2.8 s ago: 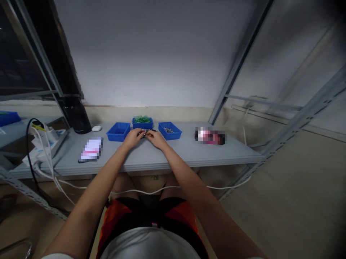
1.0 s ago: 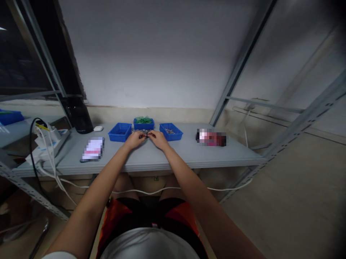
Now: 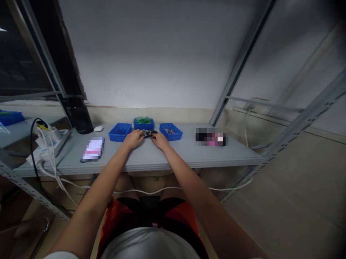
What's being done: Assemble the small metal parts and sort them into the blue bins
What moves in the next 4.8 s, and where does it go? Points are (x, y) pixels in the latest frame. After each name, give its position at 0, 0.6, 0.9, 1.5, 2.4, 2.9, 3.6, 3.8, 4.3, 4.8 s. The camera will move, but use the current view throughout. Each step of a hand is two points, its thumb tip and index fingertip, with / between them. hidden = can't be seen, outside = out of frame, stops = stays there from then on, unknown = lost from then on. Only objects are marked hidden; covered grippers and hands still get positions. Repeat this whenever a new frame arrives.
right hand: (153, 139)/(151, 139) (147, 136)/(147, 136) (146, 137)/(146, 138) (148, 136)/(145, 135) (146, 139)/(145, 139) (147, 136)/(145, 136) (147, 138)/(144, 138) (148, 136)/(145, 135) (146, 136)/(145, 140) (146, 137)/(145, 138)

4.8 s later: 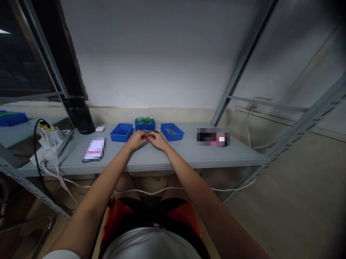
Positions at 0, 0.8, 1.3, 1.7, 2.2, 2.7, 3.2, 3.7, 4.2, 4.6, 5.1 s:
left hand: (147, 140)/(147, 139) (147, 141)/(147, 141) (146, 142)/(147, 141) (146, 138)/(146, 138) (146, 136)/(147, 136) (124, 125)/(123, 123) (143, 139)/(143, 140) (144, 136)/(144, 137) (148, 136)/(147, 136) stops

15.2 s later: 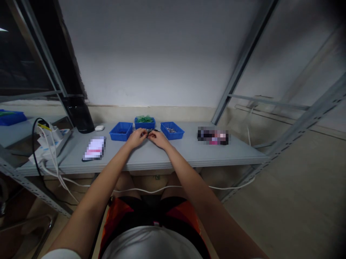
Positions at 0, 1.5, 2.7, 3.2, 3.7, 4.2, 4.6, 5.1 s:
left hand: (146, 134)/(147, 135) (147, 137)/(148, 137) (147, 136)/(148, 137) (146, 134)/(147, 136) (148, 136)/(149, 137) (124, 127)/(124, 126) (127, 127)/(126, 125) (148, 142)/(146, 143)

